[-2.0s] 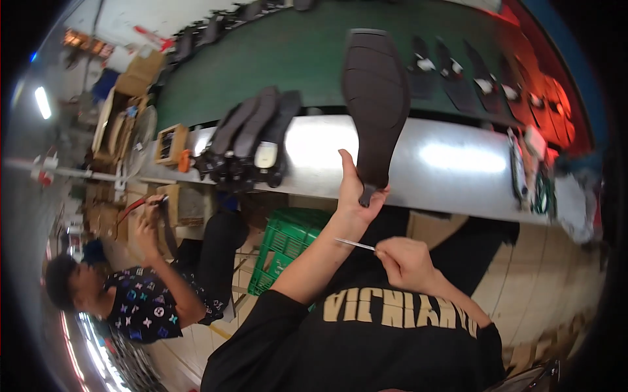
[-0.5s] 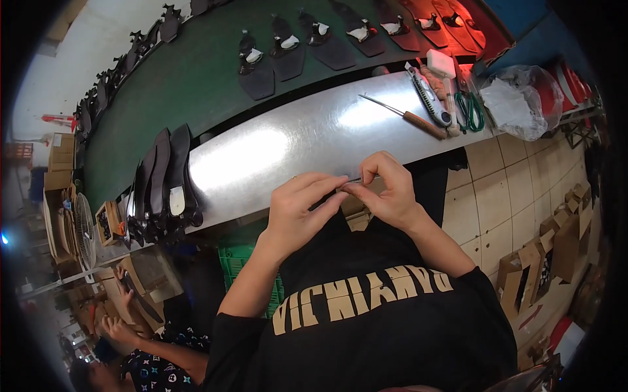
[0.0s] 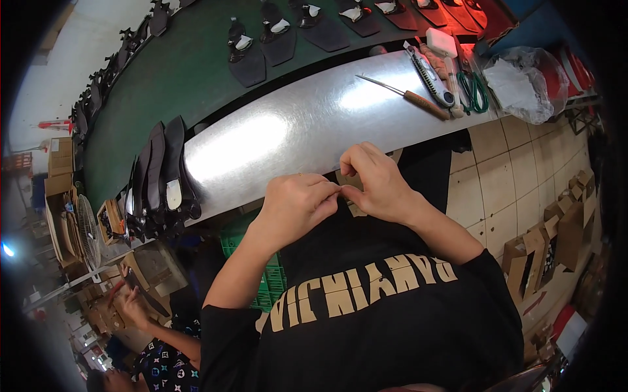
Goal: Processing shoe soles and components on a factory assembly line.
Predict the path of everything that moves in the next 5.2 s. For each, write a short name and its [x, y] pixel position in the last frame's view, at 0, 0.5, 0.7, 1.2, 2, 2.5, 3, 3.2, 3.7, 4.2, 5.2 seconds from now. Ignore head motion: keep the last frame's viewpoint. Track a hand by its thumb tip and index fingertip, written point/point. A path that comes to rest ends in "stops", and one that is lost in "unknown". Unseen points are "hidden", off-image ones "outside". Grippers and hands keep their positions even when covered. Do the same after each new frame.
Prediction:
black shoe sole: [245, 58] [245, 58] [245, 58] [240, 64] [358, 118] [325, 197] [329, 204] [329, 204] [345, 198] [358, 197] [348, 188]
glossy black shoe heel: [240, 45] [240, 45] [240, 45] [230, 47] [306, 139] [270, 194] [272, 199] [272, 198] [298, 191] [320, 189] [309, 179]
left hand: [331, 198]/[333, 190] [307, 180]/[307, 176] [285, 162]/[281, 169] [232, 51]/[223, 53] [313, 163]/[314, 142] [303, 197]/[299, 173] [303, 202]/[297, 181] [304, 204]/[299, 182] [306, 212]/[306, 188] [307, 218]/[316, 195] [309, 197]/[314, 176]
right hand: [347, 188]/[351, 170] [340, 197]/[349, 168] [343, 173]/[352, 160] [346, 135]/[344, 144] [365, 144]/[357, 105] [349, 210]/[339, 167] [350, 216]/[338, 180] [350, 215]/[337, 180] [348, 213]/[331, 183] [343, 217]/[328, 187] [337, 217]/[336, 204]

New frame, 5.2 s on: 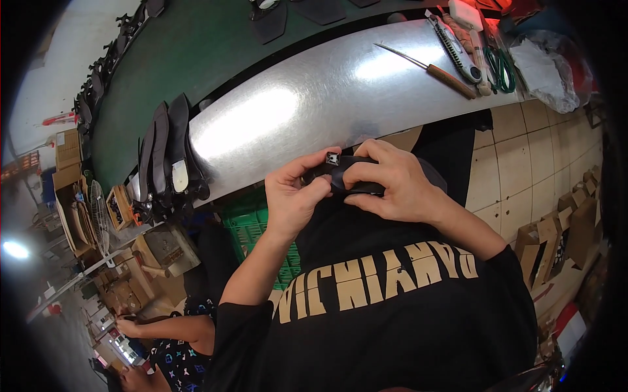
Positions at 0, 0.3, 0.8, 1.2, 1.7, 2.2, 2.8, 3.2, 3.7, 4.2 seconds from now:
wooden-handled awl: [431, 70] [431, 70] [431, 70] [431, 70] [431, 70] [422, 66] [346, 184] [355, 166] [345, 185] [346, 171]
black shoe sole: [376, 177] [368, 174] [378, 171] [378, 177] [375, 177] [306, 99] [334, 92] [348, 101] [359, 123] [368, 137]
glossy black shoe heel: [328, 169] [327, 167] [327, 179] [329, 185] [325, 188] [277, 161] [309, 168] [318, 174] [308, 172] [296, 178]
left hand: [325, 177]/[330, 153] [323, 176]/[330, 149] [325, 171]/[339, 158] [336, 174]/[341, 169] [338, 181]/[338, 178] [264, 150]/[271, 136] [291, 135]/[310, 134] [302, 143]/[319, 145] [264, 149]/[306, 150] [233, 175]/[303, 157]
right hand: [355, 199]/[354, 185] [354, 197]/[354, 185] [364, 177]/[365, 164] [361, 182]/[358, 163] [358, 184]/[359, 179] [416, 61]/[416, 41] [351, 181]/[340, 134] [354, 169]/[341, 143] [344, 189]/[332, 159] [349, 175]/[345, 174]

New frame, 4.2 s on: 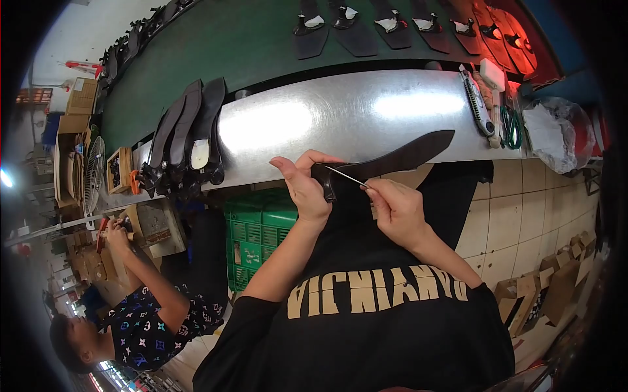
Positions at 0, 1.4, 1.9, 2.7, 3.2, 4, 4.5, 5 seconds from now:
wooden-handled awl: [368, 187] [375, 189] [442, 115] [457, 104] stops
black shoe sole: [392, 162] [279, 99] [147, 149] [152, 137] stops
glossy black shoe heel: [325, 181] [281, 157] [137, 188] hidden hidden hidden hidden hidden
black shoe sole: [311, 29] [311, 29] [311, 29] [305, 29] [390, 143] [379, 191] stops
glossy black shoe heel: [310, 24] [310, 24] [310, 24] [309, 34] [367, 149] [338, 174] [339, 175] [340, 181]
left hand: [270, 162]/[333, 166] [238, 121]/[269, 125] [123, 172]/[121, 179] [310, 33]/[301, 32] [353, 144]/[358, 125] [332, 186]/[331, 161] [334, 188]/[334, 164] [335, 192]/[338, 169]
right hand: [370, 191]/[366, 190] [376, 196]/[378, 201] [445, 124]/[440, 114] [457, 110]/[459, 85] [432, 121]/[412, 103] [375, 207]/[376, 171] [374, 208]/[374, 171] [376, 204]/[372, 168]

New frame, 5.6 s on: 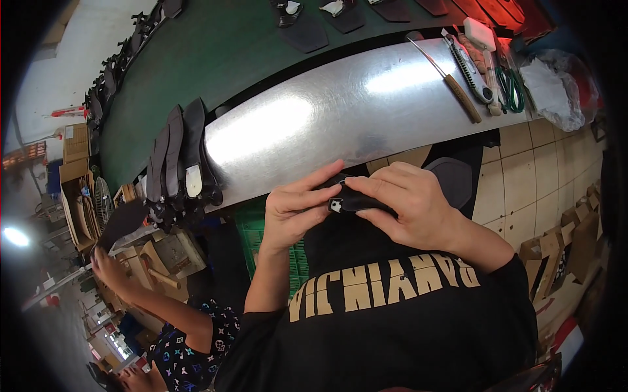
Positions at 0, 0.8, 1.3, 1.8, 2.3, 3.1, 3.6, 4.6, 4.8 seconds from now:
wooden-handled awl: [447, 79] [447, 79] [447, 79] [447, 79] [447, 79] [445, 75] [366, 191] [374, 200] [365, 192]
black shoe sole: [383, 199] [377, 187] [375, 187] [386, 186] [383, 187] [313, 119] [335, 120] [373, 166] [376, 180]
glossy black shoe heel: [339, 198] [340, 183] [335, 179] [338, 195] [332, 200] [291, 182] [327, 189] [308, 198] [308, 200]
left hand: [325, 210]/[335, 186] [333, 194]/[342, 164] [333, 189]/[341, 162] [333, 192]/[345, 174] [340, 187]/[343, 184] [280, 169]/[282, 157] [310, 155]/[327, 156] [258, 184]/[321, 172] [247, 194]/[323, 173]
right hand: [368, 211]/[356, 182] [369, 204]/[364, 193] [365, 210]/[363, 198] [375, 195]/[361, 174] [365, 198]/[364, 179] [430, 77]/[435, 54] [371, 193]/[357, 158] [374, 197]/[363, 208] [369, 198]/[359, 194]

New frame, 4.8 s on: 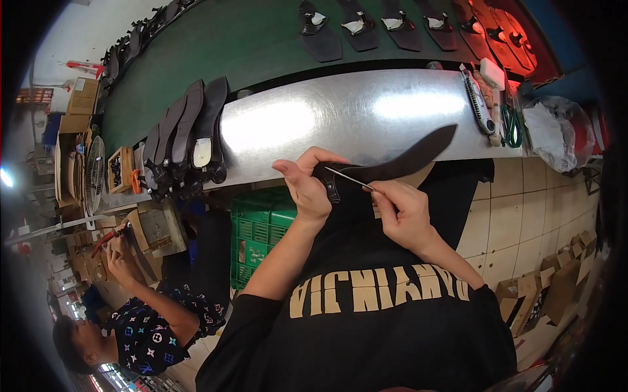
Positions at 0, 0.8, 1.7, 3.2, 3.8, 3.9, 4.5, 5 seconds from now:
wooden-handled awl: [373, 190] [365, 193] [438, 127] [463, 107] stops
black shoe sole: [397, 166] [296, 120] [115, 139] [144, 139] hidden hidden hidden hidden
glossy black shoe heel: [327, 180] [339, 184] [127, 165] hidden hidden hidden hidden hidden
black shoe sole: [320, 34] [320, 34] [320, 34] [420, 163] [383, 187] [383, 187] [383, 190] [378, 195]
glossy black shoe heel: [313, 23] [313, 23] [313, 23] [354, 161] [344, 168] [345, 168] [348, 171] [349, 177]
left hand: [269, 163]/[338, 164] [307, 144]/[330, 164] [125, 149]/[125, 144] [347, 165]/[352, 142] [338, 179]/[339, 152] [339, 179]/[341, 152] [343, 180]/[344, 155] [343, 188]/[348, 161]
right hand: [376, 195]/[368, 190] [367, 199]/[369, 200] [443, 137]/[437, 130] [416, 161]/[431, 138] [383, 202]/[383, 166] stops

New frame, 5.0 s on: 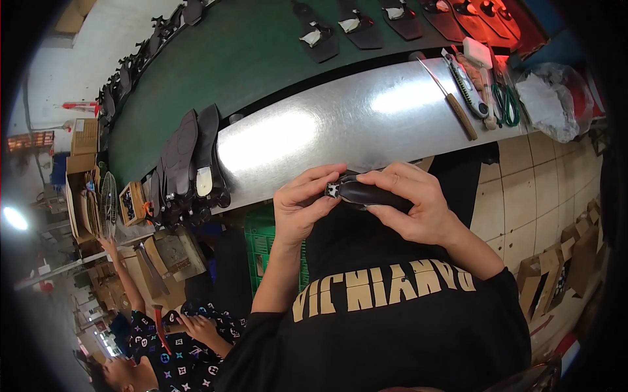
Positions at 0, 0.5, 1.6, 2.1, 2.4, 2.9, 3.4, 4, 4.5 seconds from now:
wooden-handled awl: [449, 97] [449, 97] [449, 97] [449, 97] [449, 97] [449, 97] [449, 97] [449, 97] [371, 185]
black shoe sole: [381, 196] [385, 203] [380, 198] [373, 196] [379, 198] [382, 198] [380, 197] [343, 145] [347, 123]
glossy black shoe heel: [341, 188] [350, 195] [341, 185] [339, 183] [336, 195] [336, 200] [333, 202] [283, 187] [323, 188]
left hand: [335, 201]/[336, 174] [333, 205]/[346, 182] [339, 192]/[344, 169] [328, 188]/[341, 161] [329, 187]/[343, 172] [344, 192]/[347, 183] [342, 192]/[343, 185] [281, 175]/[283, 166] [309, 164]/[326, 163]
right hand: [377, 206]/[367, 178] [373, 210]/[365, 181] [365, 215]/[363, 198] [361, 213]/[360, 201] [367, 197]/[371, 184] [364, 200]/[368, 185] [363, 196]/[375, 190] [398, 113]/[404, 92] [380, 185]/[368, 161]

